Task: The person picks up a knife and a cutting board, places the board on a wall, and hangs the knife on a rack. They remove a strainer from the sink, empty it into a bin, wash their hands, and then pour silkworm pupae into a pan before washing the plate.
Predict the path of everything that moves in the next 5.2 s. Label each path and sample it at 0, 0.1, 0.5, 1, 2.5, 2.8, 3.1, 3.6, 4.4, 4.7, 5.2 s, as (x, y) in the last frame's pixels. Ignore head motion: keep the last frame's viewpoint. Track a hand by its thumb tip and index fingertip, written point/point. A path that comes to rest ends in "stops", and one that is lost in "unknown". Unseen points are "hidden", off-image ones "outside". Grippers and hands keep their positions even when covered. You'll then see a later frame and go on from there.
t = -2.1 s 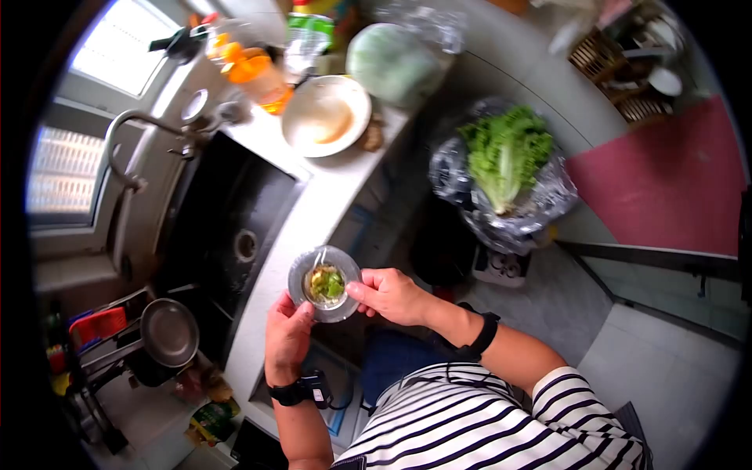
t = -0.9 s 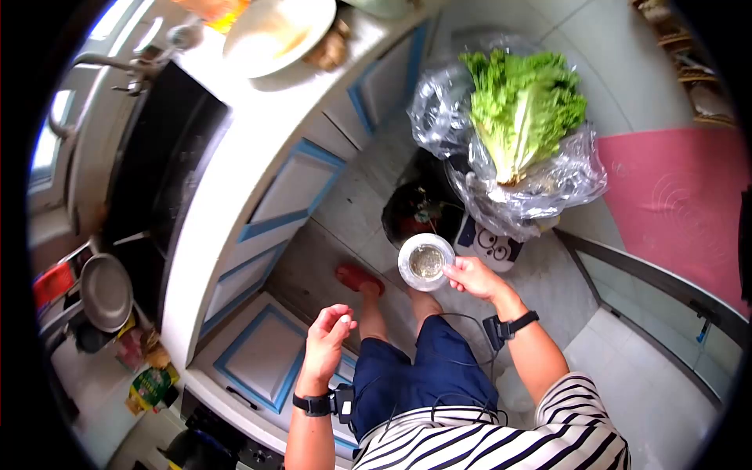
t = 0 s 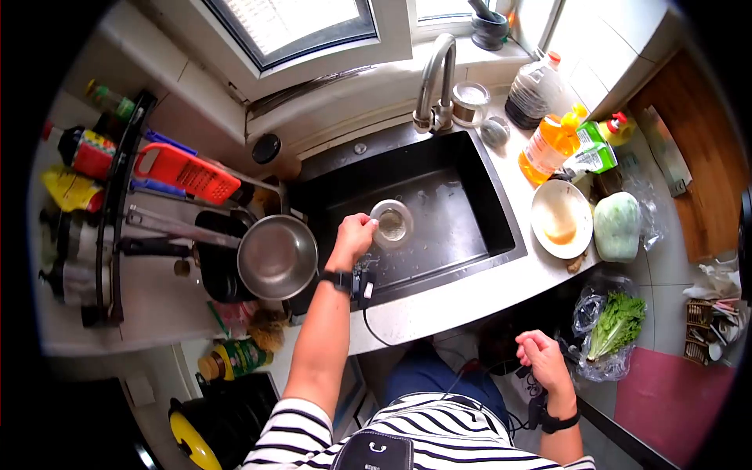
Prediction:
round metal sink strainer: (391, 223) (384, 223) (393, 238) stops
left hand: (377, 225)/(375, 230) (372, 222)/(371, 228) (379, 245)/(379, 243) (371, 204)/(377, 200) (397, 168)/(405, 163) (407, 160)/(413, 159) (414, 169)/(427, 172) (413, 169)/(431, 164) (412, 172)/(414, 168) (357, 229)/(360, 224) (319, 279)/(328, 271)
right hand: (524, 339)/(518, 342) (530, 336)/(525, 339) (548, 322)/(544, 324) (487, 187)/(485, 184) (428, 143)/(412, 158) (418, 152)/(405, 164) (420, 163)/(404, 178) (426, 157)/(412, 176) (422, 153)/(406, 173) (426, 147)/(410, 174) (434, 140)/(410, 165)

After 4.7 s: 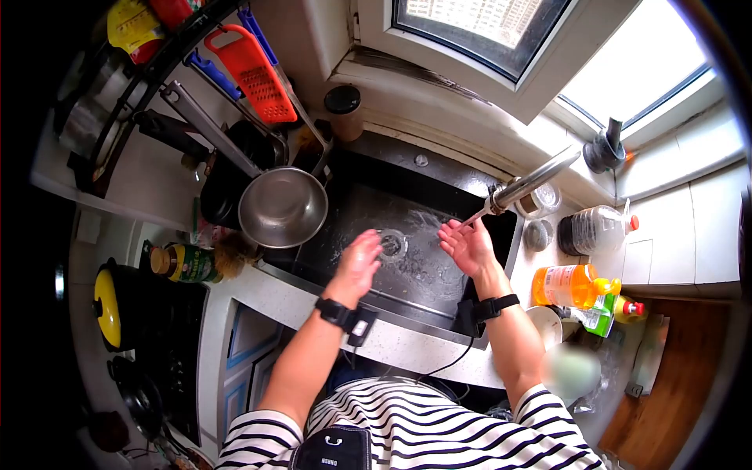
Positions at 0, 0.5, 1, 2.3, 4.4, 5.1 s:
brown dish scrubber: (233, 257) (233, 257) (236, 251) (301, 269) (390, 259) (384, 239)
left hand: (370, 237)/(375, 231) (308, 256)/(319, 251) (257, 268)/(242, 252) (300, 281)/(293, 273) (385, 250)/(384, 253) (382, 233)/(377, 232)
right hand: (479, 211)/(447, 220) (490, 213)/(455, 215) (502, 233)/(488, 234) (474, 301)/(471, 294) (485, 332)/(480, 326) (486, 327)/(481, 320)

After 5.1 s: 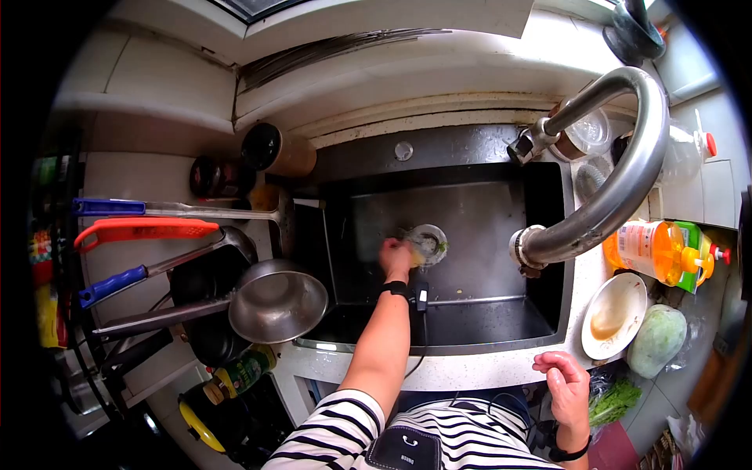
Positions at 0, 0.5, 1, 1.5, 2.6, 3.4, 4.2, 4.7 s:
brown dish scrubber: (410, 253) (369, 221) (399, 217) hidden (430, 295) (449, 251) (355, 140) (355, 140)
left hand: (406, 242)/(400, 244) (383, 230)/(379, 227) (408, 225)/(407, 221) (444, 253)/(444, 246) (419, 296)/(425, 290) (450, 246)/(446, 240) (374, 180)/(360, 167) (403, 406)/(403, 367)
right hand: (550, 370)/(544, 360) (549, 375)/(543, 364) (555, 378)/(551, 367) (560, 381)/(557, 371) (569, 380)/(568, 369) (577, 391)/(577, 381) (550, 433)/(549, 423) (500, 444)/(491, 431)

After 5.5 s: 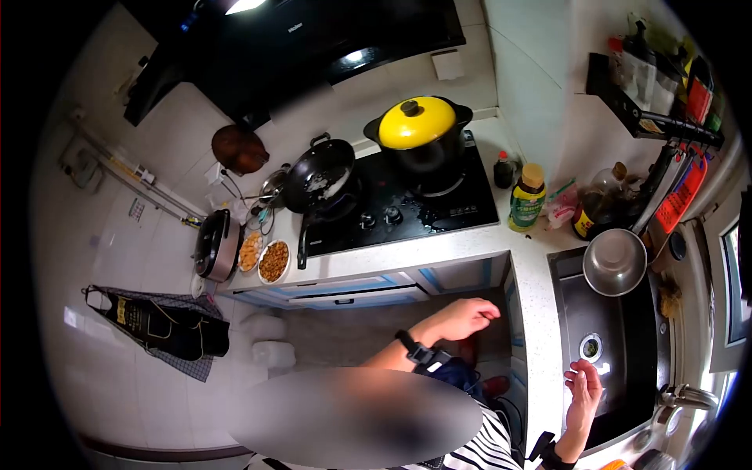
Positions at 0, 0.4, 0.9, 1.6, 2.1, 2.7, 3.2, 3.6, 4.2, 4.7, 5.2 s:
white plate: (274, 262) (274, 262) (274, 262) (273, 260) (262, 263) (253, 227) (259, 202) (266, 203) (268, 197) (270, 198) (266, 193)
pile of brown silkworm pupae: (274, 261) (274, 261) (274, 261) (273, 259) (263, 263) (253, 226) (260, 201) (267, 202) (270, 197) (272, 197) (267, 191)
left hand: (489, 322)/(497, 314) (395, 320)/(396, 321) (289, 301)/(294, 302) (272, 282)/(276, 283) (256, 285)/(261, 280) (241, 246)/(246, 241) (243, 218)/(250, 213) (246, 215)/(253, 212) (248, 210)/(255, 206) (253, 217)/(259, 212) (259, 217)/(265, 208)
right hand: (583, 370)/(578, 363) (540, 359)/(542, 353) (340, 290)/(346, 281) (345, 250)/(351, 246) (326, 246)/(334, 242) (322, 238)/(329, 233) (333, 244)/(341, 239) (328, 244)/(338, 240) (338, 251)/(347, 247) (334, 244)/(344, 241) (262, 210)/(260, 205)

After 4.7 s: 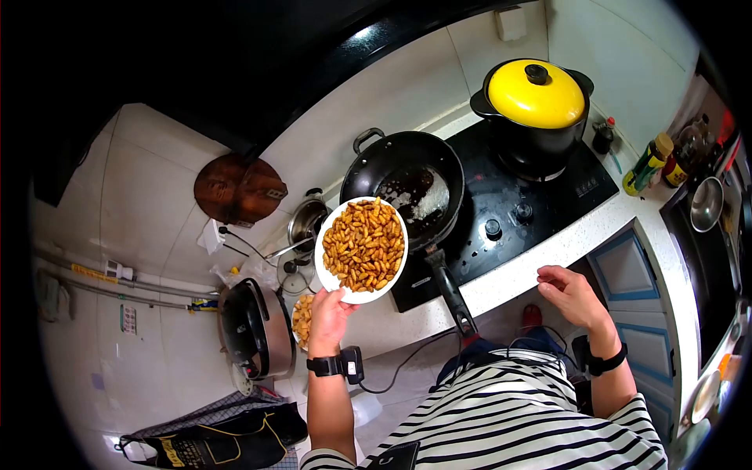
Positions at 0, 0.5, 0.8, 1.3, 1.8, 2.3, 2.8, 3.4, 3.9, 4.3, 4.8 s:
white plate: (362, 249) (349, 245) (345, 249) (351, 250) (352, 247) (356, 246) (359, 248) (357, 248) (360, 251) (360, 246) (366, 245)
pile of brown silkworm pupae: (364, 246) (348, 240) (339, 247) (350, 246) (341, 243) (342, 248) (347, 225) (342, 233) (350, 236) (344, 235) (356, 232)
left hand: (341, 289)/(344, 277) (355, 286)/(352, 267) (357, 281)/(355, 266) (359, 281)/(359, 266) (362, 278)/(362, 264) (366, 276)/(365, 263) (371, 279)/(370, 266) (370, 280)/(368, 267) (368, 283)/(368, 267) (369, 279)/(369, 263) (373, 281)/(375, 266)
right hand: (543, 286)/(542, 275) (388, 279)/(370, 270) (378, 255)/(364, 245) (374, 221)/(361, 213) (369, 266)/(369, 250) (363, 238)/(346, 231) (362, 250)/(351, 241) (361, 262)/(349, 256) (387, 226)/(379, 220) (373, 225)/(362, 218) (378, 203)/(365, 194)

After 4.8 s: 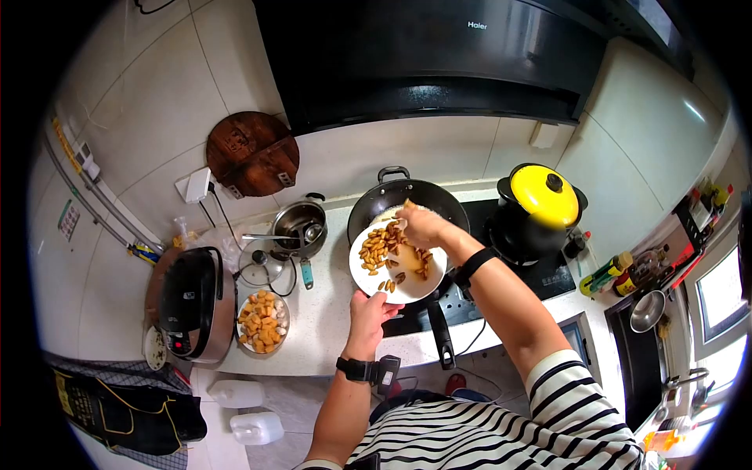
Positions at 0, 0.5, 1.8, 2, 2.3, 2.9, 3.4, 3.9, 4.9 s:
pile of brown silkworm pupae: (383, 246) (397, 241) (388, 282) (390, 237) (391, 239) (405, 239) (412, 247) (382, 290) (409, 213)
right hand: (410, 229)/(397, 217) (385, 279)/(368, 270) (413, 221)/(405, 209) (413, 249)/(404, 242) (414, 254)/(402, 249) (375, 265)/(362, 258) (410, 227)/(401, 219) (415, 225)/(405, 213) (386, 296)/(381, 290)

